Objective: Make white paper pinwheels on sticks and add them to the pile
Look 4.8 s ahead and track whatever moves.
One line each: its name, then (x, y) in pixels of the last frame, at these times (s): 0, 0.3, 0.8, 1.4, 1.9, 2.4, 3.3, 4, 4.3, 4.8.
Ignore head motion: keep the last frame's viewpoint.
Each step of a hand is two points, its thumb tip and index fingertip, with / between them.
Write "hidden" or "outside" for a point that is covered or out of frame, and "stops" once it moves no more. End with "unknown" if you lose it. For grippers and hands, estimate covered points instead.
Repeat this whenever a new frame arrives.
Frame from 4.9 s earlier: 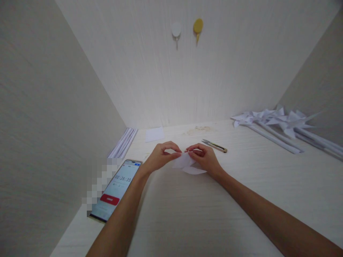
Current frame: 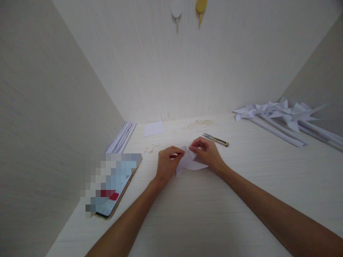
white paper pinwheel head: (188, 160) (187, 161) (187, 162) (186, 162) (186, 161) (186, 158) (185, 157) (186, 157) (184, 157) (183, 155)
left hand: (183, 154)/(186, 154) (182, 155)/(186, 154) (182, 154)/(186, 154) (183, 154)/(177, 157) (184, 156)/(183, 160) (184, 164)/(183, 163) (179, 158)/(180, 162) (181, 158)/(184, 161) (181, 157)/(183, 159) (177, 156)/(176, 157)
right hand: (190, 148)/(192, 148) (189, 150)/(192, 151) (188, 152)/(190, 153) (187, 152)/(189, 153) (188, 151)/(189, 153) (188, 151)/(189, 152) (188, 151)/(189, 152) (187, 152)/(188, 155) stops

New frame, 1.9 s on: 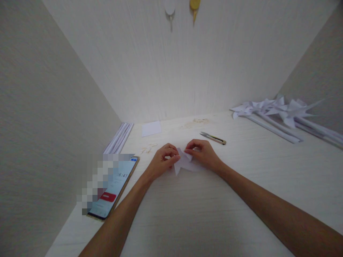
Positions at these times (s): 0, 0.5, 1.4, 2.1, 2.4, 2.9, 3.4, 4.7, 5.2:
white paper pinwheel head: (184, 160) (183, 157) (183, 157) (183, 157) (182, 156) (181, 154) (181, 153) (183, 148) (183, 147)
left hand: (181, 155)/(180, 159) (182, 163)/(181, 162) (177, 158)/(178, 161) (179, 157)/(181, 161) (179, 156)/(181, 159) (175, 156)/(174, 156) (176, 155)/(177, 157) (177, 151)/(177, 152) (177, 151)/(177, 152)

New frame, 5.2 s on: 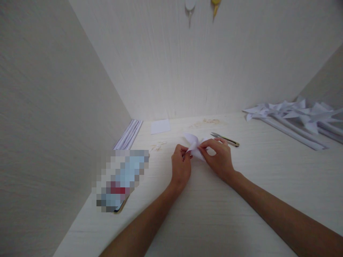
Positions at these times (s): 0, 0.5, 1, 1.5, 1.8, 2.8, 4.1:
left hand: (189, 150)/(189, 152) (189, 150)/(188, 150) (186, 153)/(190, 144) (191, 151)/(194, 145) (187, 152)/(191, 144) (186, 154)/(191, 145) (190, 152)/(194, 148)
right hand: (199, 146)/(200, 150) (201, 146)/(200, 150) (201, 147)/(201, 151) (200, 150)/(199, 156) (199, 151)/(198, 156) (200, 150)/(199, 155) (192, 150)/(197, 140)

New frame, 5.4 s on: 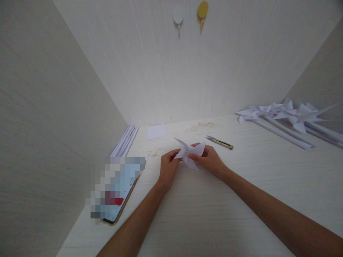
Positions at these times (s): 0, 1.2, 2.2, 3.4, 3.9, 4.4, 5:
white paper pinwheel head: (189, 153) (196, 144) (198, 143) (208, 140) (208, 139) (206, 139) (203, 140)
white rolled paper stick: hidden hidden (128, 129) (186, 172) stops
left hand: (184, 155)/(186, 149) (128, 139)/(130, 137) (128, 131)/(130, 134) (194, 169)/(193, 154) (195, 171)/(193, 156) (193, 173)/(193, 156) (192, 172)/(192, 156)
right hand: (188, 155)/(189, 150) (195, 146)/(195, 144) (196, 144)/(197, 142) (206, 140)/(206, 140) (206, 140)/(205, 139) (205, 139)/(207, 139) (203, 138)/(208, 138)

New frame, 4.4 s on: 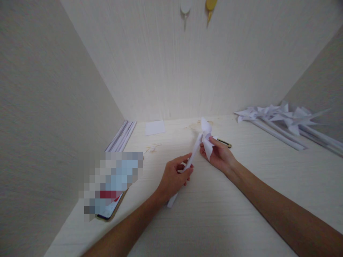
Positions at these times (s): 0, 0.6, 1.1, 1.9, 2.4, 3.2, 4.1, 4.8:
white paper pinwheel head: (207, 136) (204, 137) (204, 138) (203, 138) (203, 139) (191, 128) (182, 124) (173, 126)
white rolled paper stick: (186, 169) (185, 170) (185, 170) (184, 171) (183, 172) (178, 166) (176, 165) (173, 165)
left hand: (193, 169)/(193, 153) (192, 168)/(192, 153) (193, 169)/(193, 154) (194, 169)/(193, 156) (195, 170)/(193, 155) (187, 159)/(183, 145) (183, 156)/(178, 143) (177, 153)/(174, 144)
right hand: (205, 136)/(207, 136) (204, 135)/(208, 135) (203, 136)/(209, 136) (202, 137)/(207, 136) (201, 138)/(207, 136) (197, 142)/(199, 143) (180, 155)/(187, 156) (170, 148)/(179, 157)

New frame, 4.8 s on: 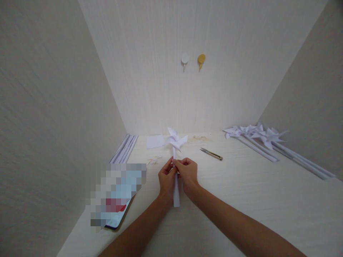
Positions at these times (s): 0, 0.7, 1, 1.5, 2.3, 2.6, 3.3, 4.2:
white paper pinwheel head: (176, 141) (186, 135) (215, 132) (276, 141) (268, 135) stops
white rolled paper stick: (176, 174) (187, 166) (219, 164) (308, 178) (298, 157) (299, 157) (298, 161) (296, 161)
right hand: (173, 159)/(181, 167) (184, 152)/(191, 159) (213, 151)/(222, 158) (285, 163)/(304, 170) (272, 151)/(291, 153) (272, 152)/(291, 155) (278, 154)/(291, 157) (278, 153)/(286, 157)

